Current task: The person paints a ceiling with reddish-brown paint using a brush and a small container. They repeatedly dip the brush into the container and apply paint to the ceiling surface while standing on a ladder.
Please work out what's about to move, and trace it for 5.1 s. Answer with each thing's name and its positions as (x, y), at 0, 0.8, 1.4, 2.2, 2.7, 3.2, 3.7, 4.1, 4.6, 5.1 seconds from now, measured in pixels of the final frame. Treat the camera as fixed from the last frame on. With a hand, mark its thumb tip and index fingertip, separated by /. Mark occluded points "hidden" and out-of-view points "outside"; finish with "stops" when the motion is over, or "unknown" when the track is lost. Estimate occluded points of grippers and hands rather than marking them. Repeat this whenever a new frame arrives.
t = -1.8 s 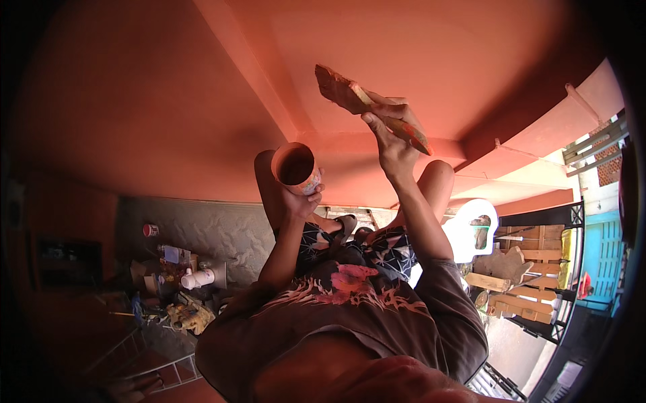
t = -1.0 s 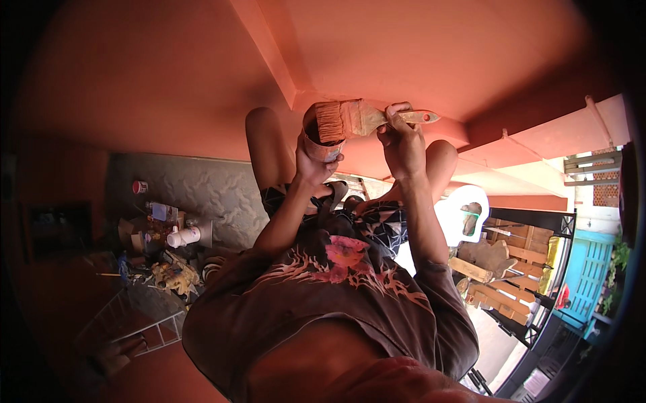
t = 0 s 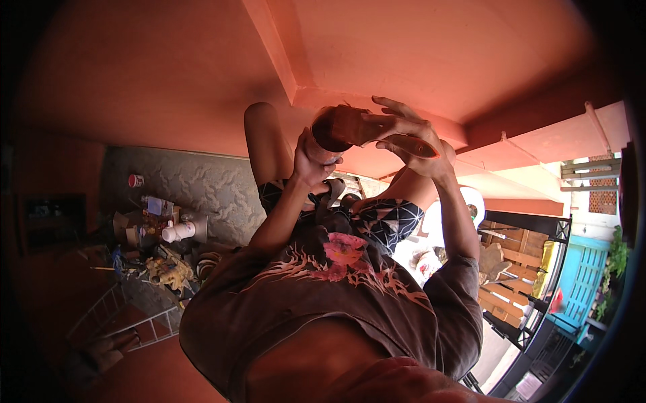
wooden paintbrush with orange handle tip: (382, 132) (377, 99) (377, 118) (338, 139) (332, 149) (360, 133) (339, 148) (370, 136) (384, 141) (382, 146)
small round paint container: (331, 135) (334, 142) (336, 144) (321, 149) (322, 147) (333, 146) (326, 144) (343, 143) (354, 145) (355, 145)
left hand: (304, 127)/(336, 131) (305, 128)/(337, 130) (305, 129)/(335, 131) (294, 131)/(322, 123) (300, 130)/(328, 127) (290, 125)/(334, 118) (296, 126)/(339, 122) (309, 126)/(338, 122) (322, 130)/(346, 124) (321, 123)/(351, 127)
right hand: (379, 144)/(376, 135) (390, 94)/(391, 86) (385, 117)/(383, 112) (331, 150)/(324, 142) (326, 162)/(321, 149) (350, 141)/(357, 134) (333, 155)/(327, 144) (363, 138)/(362, 131) (373, 143)/(376, 135) (388, 153)/(368, 146)

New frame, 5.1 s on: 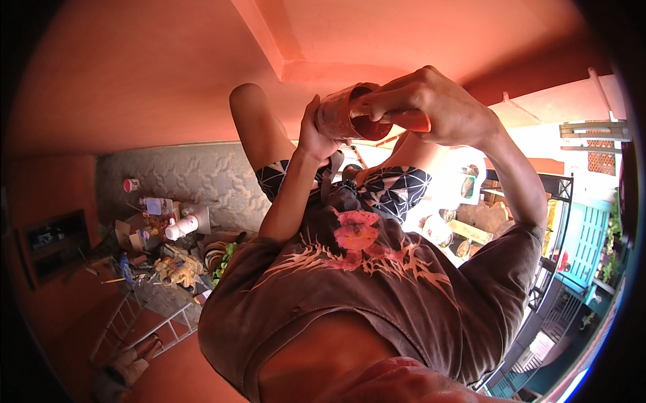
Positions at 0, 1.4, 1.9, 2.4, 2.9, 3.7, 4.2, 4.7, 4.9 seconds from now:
wooden paintbrush with orange handle tip: (389, 114) (386, 95) (404, 88) (424, 82) (420, 88) (393, 97) (405, 63) outside outside
small round paint container: (353, 114) (363, 110) (355, 92) (364, 93) (358, 99) (341, 102) (326, 95) (270, 101) (269, 102)
left hand: (314, 95)/(347, 96) (333, 92)/(366, 99) (324, 83)/(358, 86) (322, 82)/(358, 83) (318, 83)/(353, 83) (307, 88)/(338, 87) (289, 85)/(324, 82) (236, 102)/(267, 85) (233, 102)/(267, 87)
right hand: (396, 121)/(373, 115) (402, 106)/(379, 93) (402, 97)/(384, 79) (420, 87)/(415, 76) (447, 82)/(445, 81) (419, 88)/(417, 87) (426, 65)/(429, 66) outside outside

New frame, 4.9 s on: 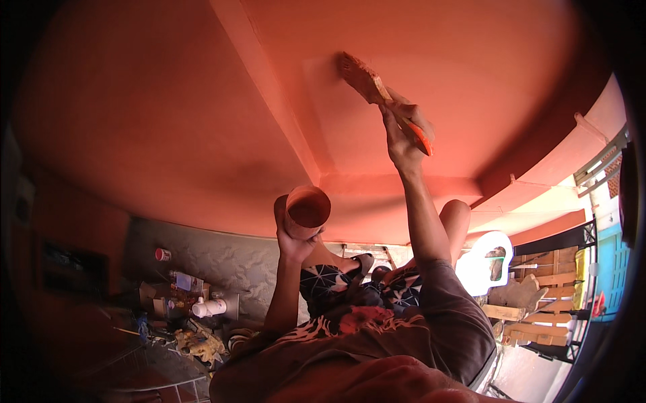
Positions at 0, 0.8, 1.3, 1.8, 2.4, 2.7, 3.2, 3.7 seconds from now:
wooden paintbrush with orange handle tip: (387, 100) (323, 102) (451, 112) (302, 105) (344, 98) (430, 108) (452, 96) (381, 90)
small round paint container: (307, 213) (303, 213) (298, 222) (296, 222) (298, 220) (297, 217) (287, 217) (289, 213)
right hand: (383, 105)/(388, 104) (327, 113)/(323, 110) (443, 113)/(446, 112) (304, 108)/(302, 107) (342, 98)/(342, 99) (425, 112)/(430, 113) (448, 101)/(453, 99) (376, 103)/(375, 94)

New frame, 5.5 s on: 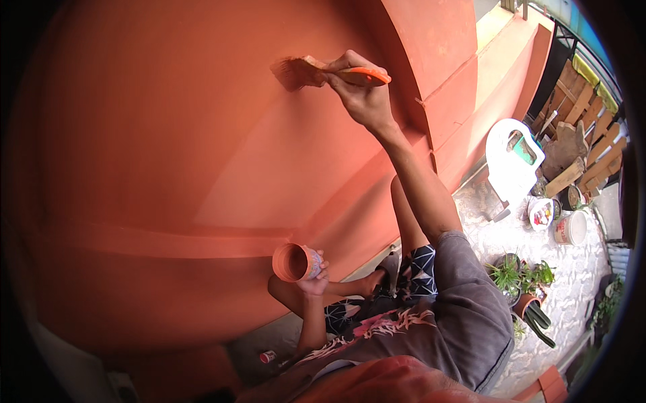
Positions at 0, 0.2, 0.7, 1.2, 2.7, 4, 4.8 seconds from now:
wooden paintbrush with orange handle tip: (327, 74) (387, 41) (313, 90) (294, 119) (338, 76) (220, 227) (240, 186)
small round paint container: (297, 263) (296, 266) (298, 268) (308, 263) (302, 284) (304, 290) (305, 301)
left hand: (293, 263)/(304, 247) (292, 266)/(303, 250) (294, 270)/(305, 253) (302, 265)/(314, 247) (292, 287)/(302, 271) (295, 297)/(302, 278) (295, 306)/(300, 287)
right hand: (324, 83)/(327, 84) (370, 40)/(373, 40) (313, 93)/(318, 94) (299, 128)/(296, 129) (331, 82)/(329, 82) (226, 226)/(225, 230) (244, 189)/(244, 193)

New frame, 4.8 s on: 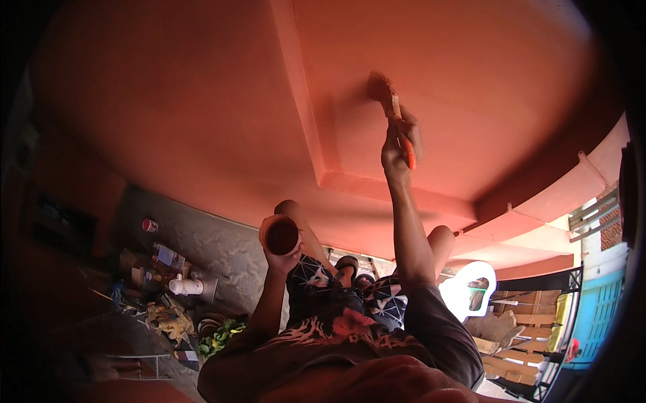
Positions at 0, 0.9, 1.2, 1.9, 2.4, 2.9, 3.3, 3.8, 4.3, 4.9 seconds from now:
wooden paintbrush with orange handle tip: (397, 113) (345, 118) (489, 151) (473, 138) (497, 156) (538, 187) (483, 159) (522, 169) (538, 188) (503, 157)
small round paint container: (280, 237) (289, 236) (293, 232) (315, 217) (326, 216) (327, 219) (330, 218) (329, 220) (325, 222) (322, 222)
left hand: (266, 231)/(288, 221) (276, 232)/(299, 223) (283, 226)/(305, 220) (308, 209)/(332, 207) (320, 210)/(343, 210) (326, 213)/(346, 211) (328, 213)/(348, 212) (328, 216)/(349, 215) (323, 216)/(345, 214) (316, 219)/(338, 215)
right hand: (394, 118)/(393, 120) (349, 125)/(349, 127) (483, 152)/(486, 154) (466, 140)/(471, 143) (490, 160)/(493, 158) (534, 177)/(535, 179) (483, 163)/(486, 164) (517, 168)/(519, 169) (533, 178)/(535, 179) (500, 157)/(503, 158)

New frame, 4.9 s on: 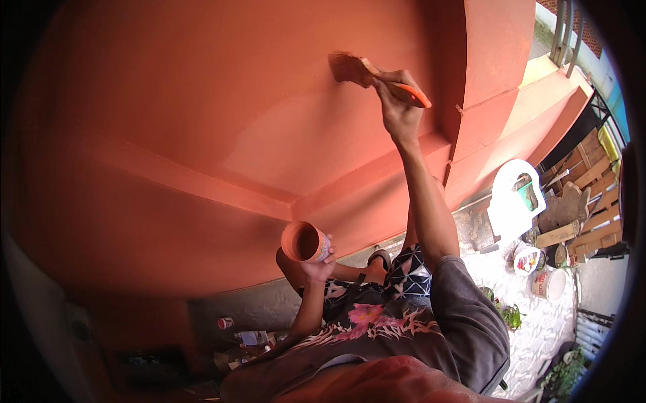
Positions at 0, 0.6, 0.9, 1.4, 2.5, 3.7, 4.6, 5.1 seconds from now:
wooden paintbrush with orange handle tip: (378, 79) (291, 143) (286, 131) (295, 142) (262, 147) (243, 176) (249, 183) (376, 114)
small round paint container: (305, 243) (316, 243) (315, 246) (308, 260) (305, 261) (305, 269) (306, 264) (304, 263)
left hand: (298, 244)/(315, 229) (305, 246)/(322, 232) (303, 250)/(319, 233) (296, 266)/(311, 246) (293, 265)/(307, 247) (292, 274)/(302, 256) (292, 267)/(305, 249) (291, 267)/(306, 249)
right hand: (376, 81)/(379, 79) (294, 146)/(292, 148) (291, 135)/(288, 136) (292, 145)/(292, 147) (265, 150)/(262, 152) (247, 177)/(246, 180) (254, 184)/(255, 187) (369, 121)/(371, 120)

